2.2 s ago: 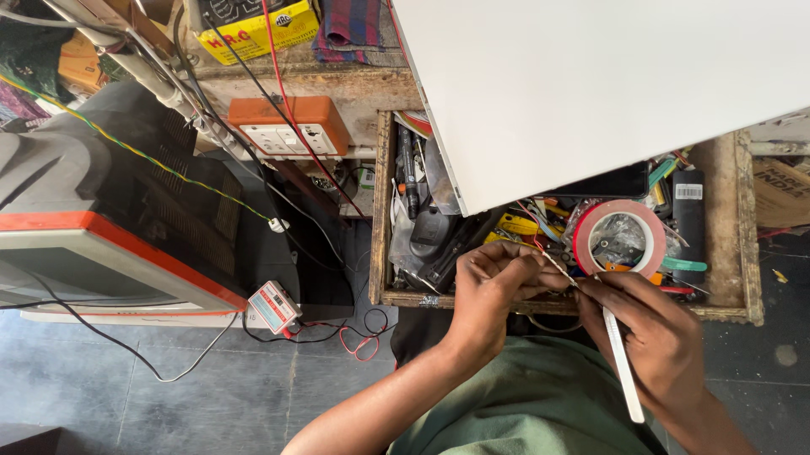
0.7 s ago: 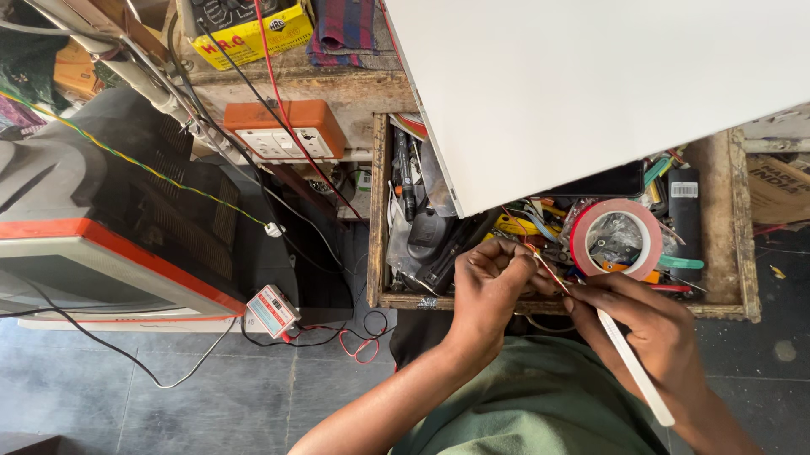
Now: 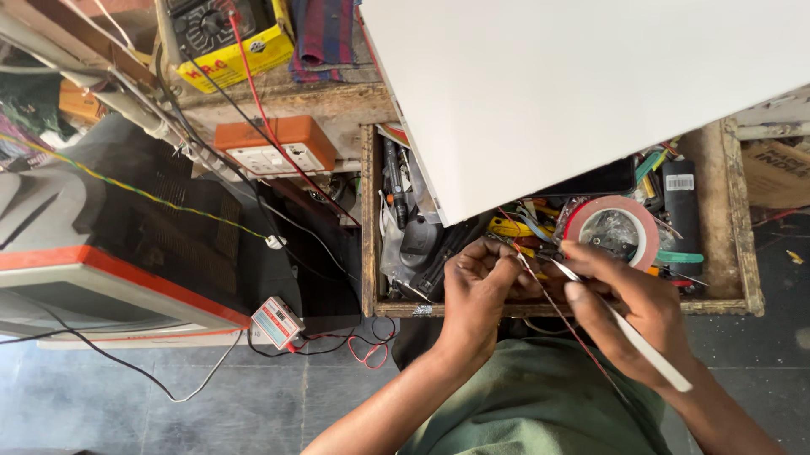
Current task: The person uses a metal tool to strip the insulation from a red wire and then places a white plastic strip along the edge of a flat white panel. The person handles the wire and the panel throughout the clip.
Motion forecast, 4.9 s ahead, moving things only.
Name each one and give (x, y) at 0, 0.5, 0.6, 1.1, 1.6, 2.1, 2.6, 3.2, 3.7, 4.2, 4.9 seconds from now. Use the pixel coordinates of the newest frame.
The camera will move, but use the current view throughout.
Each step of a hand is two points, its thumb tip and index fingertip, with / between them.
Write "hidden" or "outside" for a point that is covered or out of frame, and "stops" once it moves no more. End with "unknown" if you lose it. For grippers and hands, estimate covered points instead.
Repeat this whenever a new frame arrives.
slim metal tool: (629, 331) (612, 324) (610, 323) (599, 323) (592, 330) (590, 328) (590, 328) (601, 321) (598, 323) (591, 325) (606, 324)
long thin white strip: (572, 331) (528, 264) (528, 264) (527, 263) (528, 263) (528, 262) (528, 262) (526, 263) (526, 262) (528, 260) (535, 265)
right hand: (573, 291)/(568, 259) (544, 289)/(544, 267) (545, 288)/(544, 266) (540, 281)/(545, 260) (541, 279)/(546, 259) (538, 280)/(547, 257) (538, 280)/(548, 257) (539, 276)/(545, 255) (539, 275)/(545, 257) (540, 277)/(545, 255) (548, 275)/(552, 253)

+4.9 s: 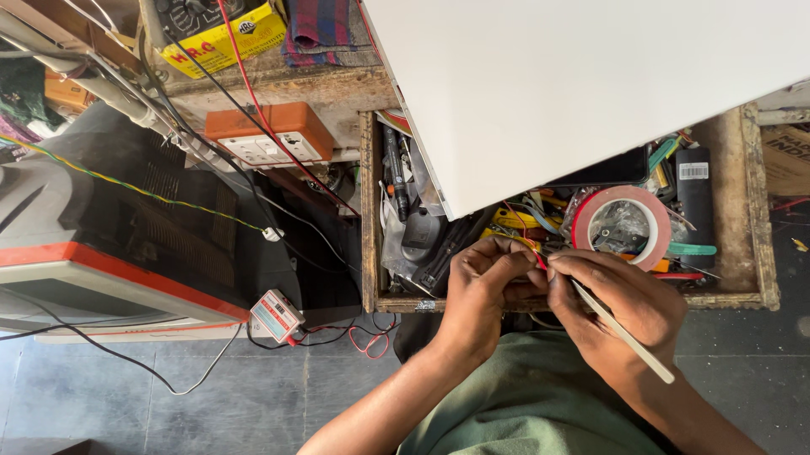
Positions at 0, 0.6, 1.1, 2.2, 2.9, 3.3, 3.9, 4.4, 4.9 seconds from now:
slim metal tool: (616, 326) (609, 337) (604, 341) (647, 307) (646, 261) (636, 251) (632, 249) (633, 230) (627, 236)
long thin white strip: (542, 263) (537, 267) (534, 263) (591, 322) (572, 320) (567, 314) stops
thin red covering strip: hidden hidden hidden (591, 322) (572, 320) (567, 314) stops
left hand: (522, 252)/(525, 257) (524, 261)/(530, 264) (521, 259)/(528, 265) (542, 259)/(533, 245) (527, 250)/(532, 241) stops
right hand: (555, 274)/(560, 251) (550, 282)/(554, 260) (547, 284)/(554, 260) (565, 289)/(569, 267) (569, 249)/(560, 227) (558, 245)/(551, 232) (553, 245)/(546, 235) (550, 243)/(548, 235) (546, 242)/(544, 230)

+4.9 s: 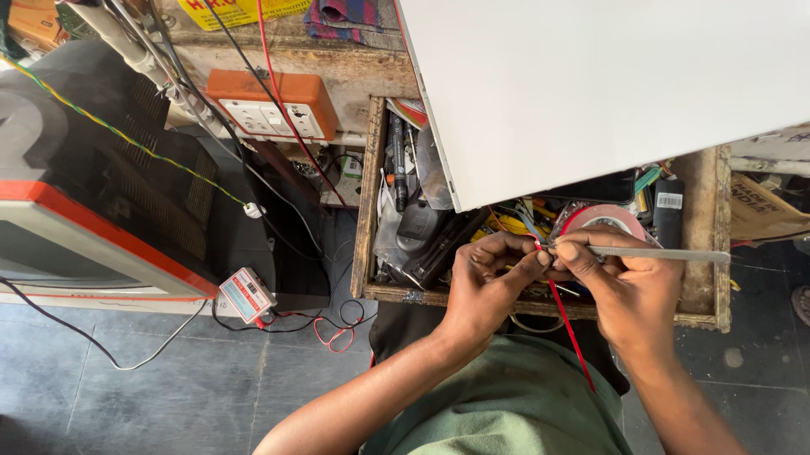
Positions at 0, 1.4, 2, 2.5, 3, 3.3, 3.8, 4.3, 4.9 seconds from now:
slim metal tool: (639, 253) (637, 249) (639, 261) (643, 241) (641, 241) (636, 238) (635, 238) (635, 243) (636, 313)
right hand: (562, 249)/(560, 238) (566, 244)/(563, 237) (577, 252)/(573, 236) (579, 245)/(570, 240) (577, 244)/(568, 241) (574, 245)/(564, 242) (571, 247)/(561, 244) (569, 248)/(559, 245) (590, 266)/(590, 241)

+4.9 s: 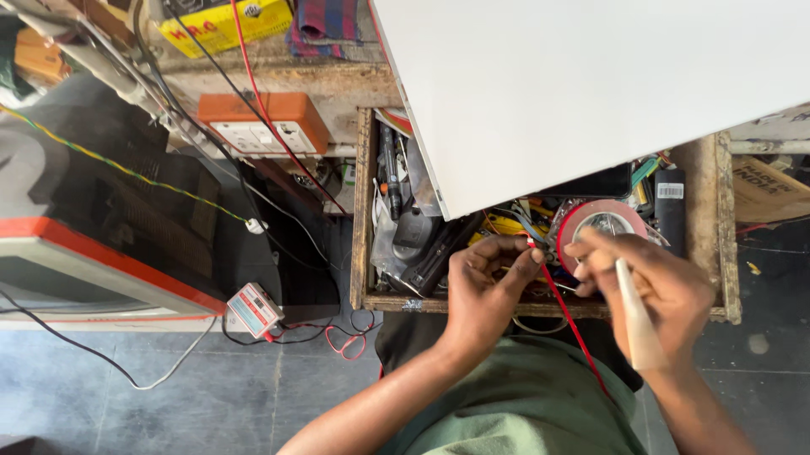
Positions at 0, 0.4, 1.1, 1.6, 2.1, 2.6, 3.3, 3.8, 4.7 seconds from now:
slim metal tool: (634, 310) (639, 294) (643, 260) (645, 265) (721, 308) (674, 269) stops
long thin white strip: (571, 322) (612, 265) (722, 207) (716, 213) (721, 202) (716, 193) (726, 199) stops
thin red covering strip: (571, 322) (612, 265) (722, 207) (716, 213) (721, 202) (716, 193) (726, 199) stops
left hand: (536, 252)/(535, 248) (551, 264)/(548, 258) (552, 265)/(554, 260) (555, 275)/(552, 273) (548, 259)/(554, 261) (565, 262)/(571, 263) (575, 267)/(580, 267) stops
right hand: (587, 263)/(585, 238) (628, 291)/(616, 263) (644, 256)/(614, 240) (645, 259)/(612, 242) (708, 285)/(697, 269) (609, 280)/(622, 263) (595, 283)/(602, 265) (600, 279)/(609, 260) (597, 286)/(610, 265)

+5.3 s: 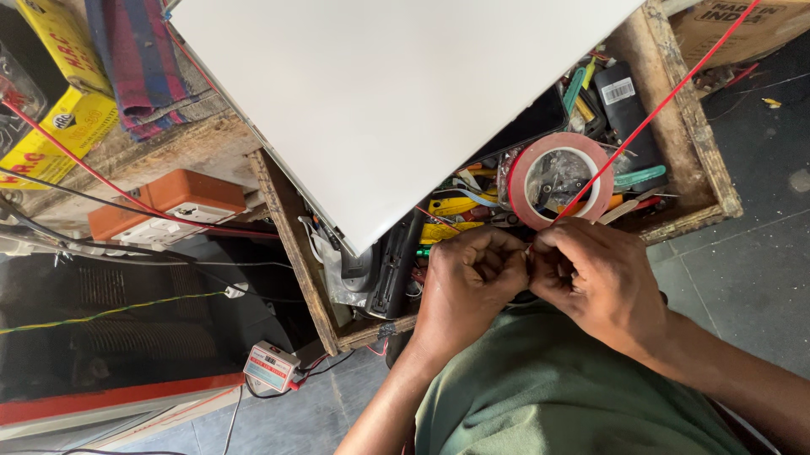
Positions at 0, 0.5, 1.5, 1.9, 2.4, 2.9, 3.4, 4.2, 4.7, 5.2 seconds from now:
long thin white strip: (643, 125) (657, 122) (687, 103) (661, 125) (636, 147) (648, 141) (671, 133) (707, 131) (627, 176) (644, 172)
thin red covering strip: (643, 125) (657, 122) (687, 103) (661, 125) (636, 147) (648, 141) (671, 133) (726, 118) (782, 73) (807, 90)
left hand: (518, 261)/(521, 257) (510, 254)/(515, 250) (506, 257)/(512, 251) (506, 257)/(515, 254) (502, 264)/(506, 258) (499, 267)/(499, 254) (497, 261)/(499, 258) (502, 262)/(506, 262) (498, 256)/(501, 255) (477, 255)/(482, 256)
right hand: (535, 268)/(543, 247) (544, 258)/(543, 231) (532, 264)/(510, 234) (535, 263)/(509, 237) (535, 259)/(507, 243) (553, 244)/(511, 230) (568, 237)/(528, 218) (603, 206)/(591, 179) (671, 155)/(690, 115) outside

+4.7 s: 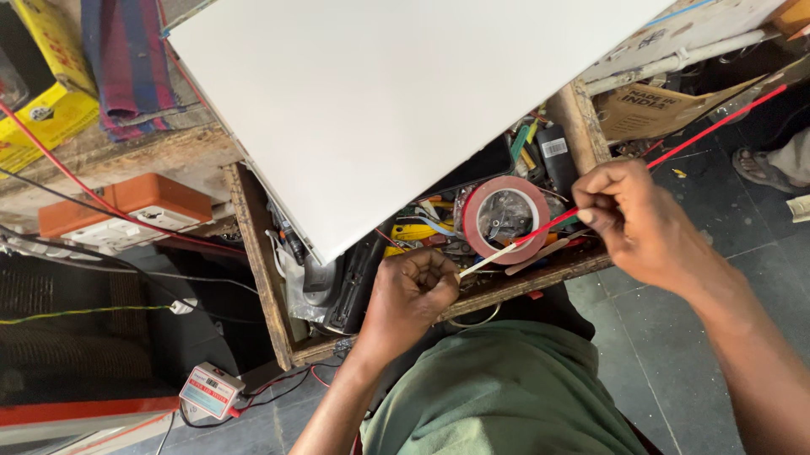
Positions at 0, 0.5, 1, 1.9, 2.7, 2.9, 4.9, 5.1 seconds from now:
long thin white strip: (557, 221) (570, 222) (586, 221) (514, 258) (473, 299) (463, 308) (517, 260) (457, 127)
thin red covering strip: (658, 161) (677, 178) (724, 175) (797, 180) outside hidden hidden hidden
left hand: (452, 279)/(455, 279) (433, 278)/(438, 280) (395, 286)/(398, 285) (347, 292)/(342, 294) unknown
right hand: (589, 211)/(601, 181) (705, 172)/(746, 142) outside outside outside outside unknown

